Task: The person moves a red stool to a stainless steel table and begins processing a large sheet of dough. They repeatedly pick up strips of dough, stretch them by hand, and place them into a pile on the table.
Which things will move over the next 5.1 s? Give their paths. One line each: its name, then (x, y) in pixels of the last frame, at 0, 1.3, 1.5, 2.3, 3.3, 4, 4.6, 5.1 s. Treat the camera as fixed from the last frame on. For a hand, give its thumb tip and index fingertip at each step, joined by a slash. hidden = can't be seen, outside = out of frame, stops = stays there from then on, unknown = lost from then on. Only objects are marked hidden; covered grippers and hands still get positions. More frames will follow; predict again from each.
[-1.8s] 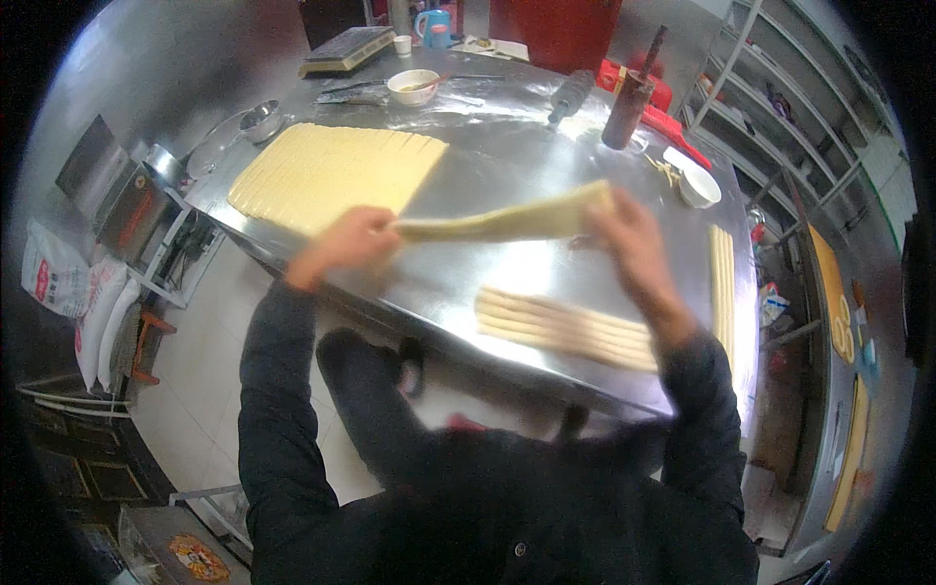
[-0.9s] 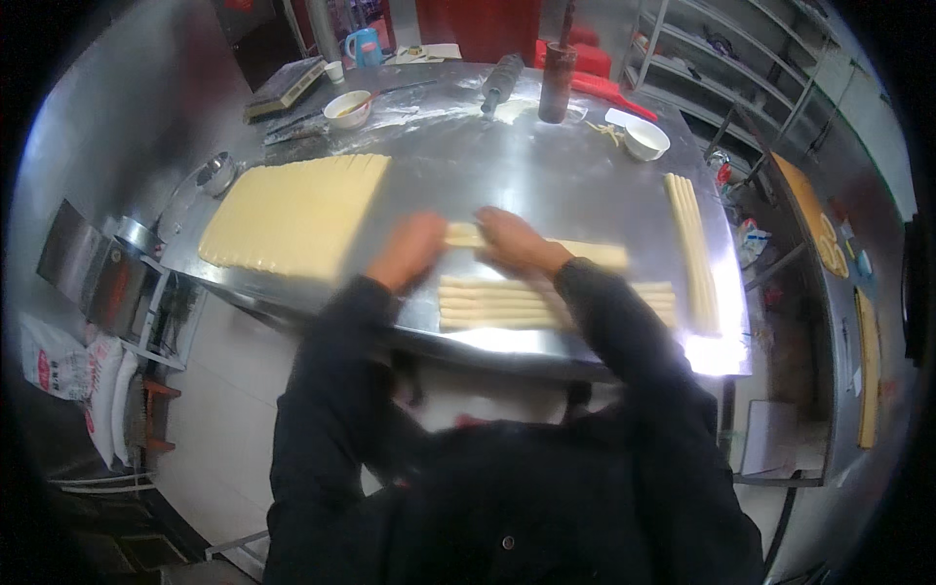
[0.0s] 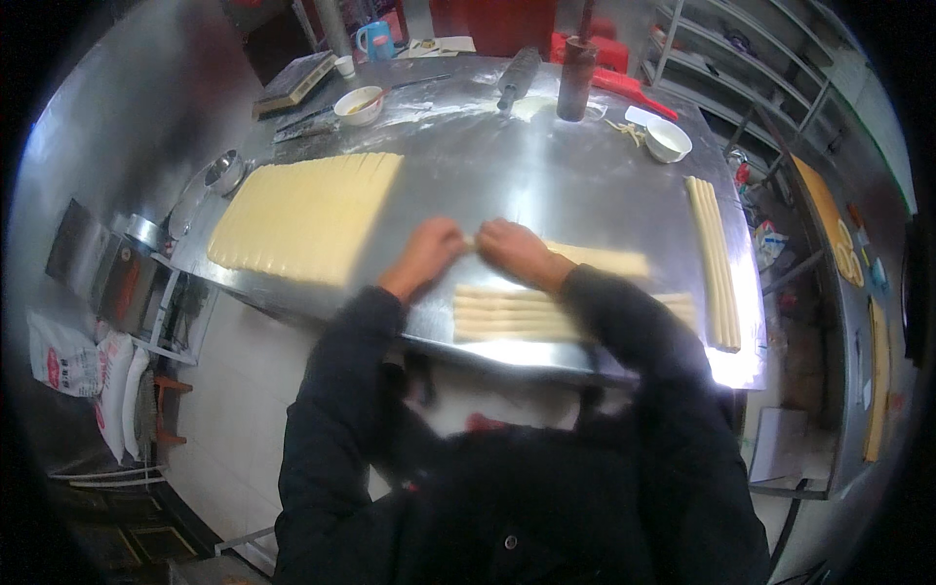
long dough strip: (544, 254) (557, 258) (571, 262) (574, 265) (551, 258) (556, 264) (555, 264) (564, 265)
left hand: (464, 243)/(463, 234) (533, 261)/(535, 251) (562, 269)/(566, 256) (603, 279)/(596, 271) (484, 257)/(483, 244) (463, 269)/(461, 258) (468, 266)/(461, 260) (473, 268)/(464, 265)
right hand: (486, 254)/(481, 241) (583, 273)/(586, 262) (590, 273)/(593, 263) (632, 283)/(633, 273) (617, 277)/(618, 265) (490, 273)/(492, 255) (478, 269)/(484, 263) (508, 269)/(513, 264)

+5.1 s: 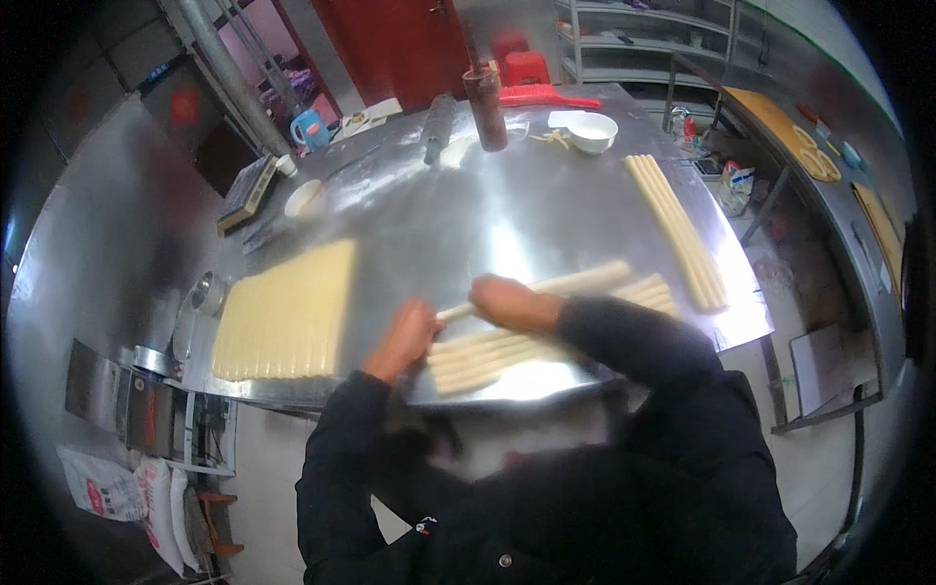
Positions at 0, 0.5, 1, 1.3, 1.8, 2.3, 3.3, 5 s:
long dough strip: (526, 292) (531, 291) (548, 287) (566, 281) (578, 281) (568, 287) (525, 299) (539, 296)
left hand: (443, 325)/(435, 325) (472, 318)/(465, 315) (530, 302)/(524, 299) (547, 300)/(539, 296) (579, 291)/(568, 290) (611, 275)/(602, 276) (457, 331)/(452, 325) (431, 350)/(433, 337)
right hand: (474, 315)/(478, 309) (508, 310)/(511, 303) (560, 296)/(563, 288) (581, 292)/(583, 283) (618, 278)/(620, 272) (632, 273)/(632, 267) (619, 273)/(619, 265) (484, 332)/(484, 331)

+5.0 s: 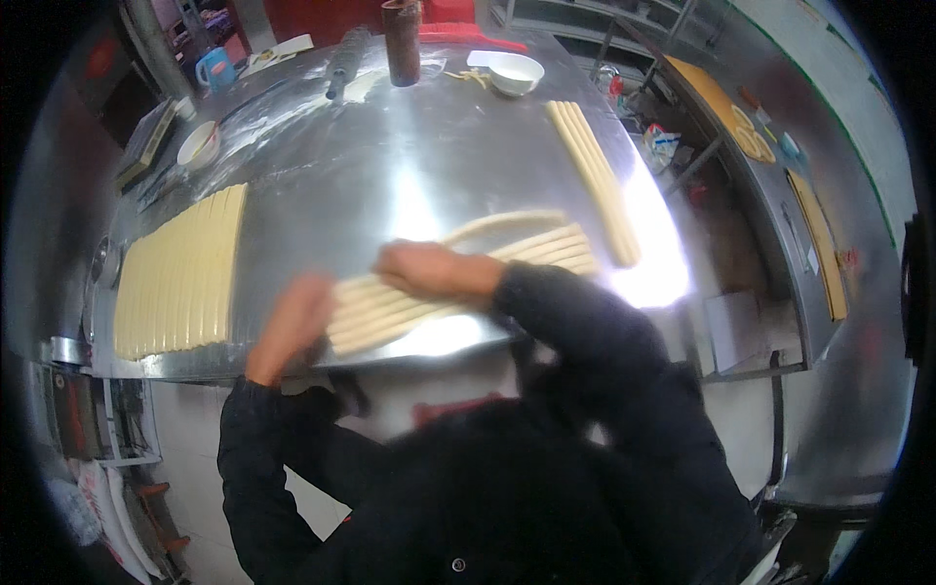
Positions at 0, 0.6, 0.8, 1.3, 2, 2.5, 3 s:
long dough strip: (446, 241) (474, 246) (488, 246) (399, 278) stops
left hand: (328, 303)/(330, 288) (510, 254)/(500, 235) (555, 247)/(542, 234) (564, 288)/(541, 230) (393, 342)/(361, 271) (386, 356)/(358, 282) (381, 362)/(355, 284)
right hand: (385, 282)/(385, 280) (556, 208)/(542, 206) (581, 215)/(560, 207) (575, 286)/(569, 216) (439, 331)/(422, 256) (397, 343)/(373, 272) (473, 316)/(458, 248)

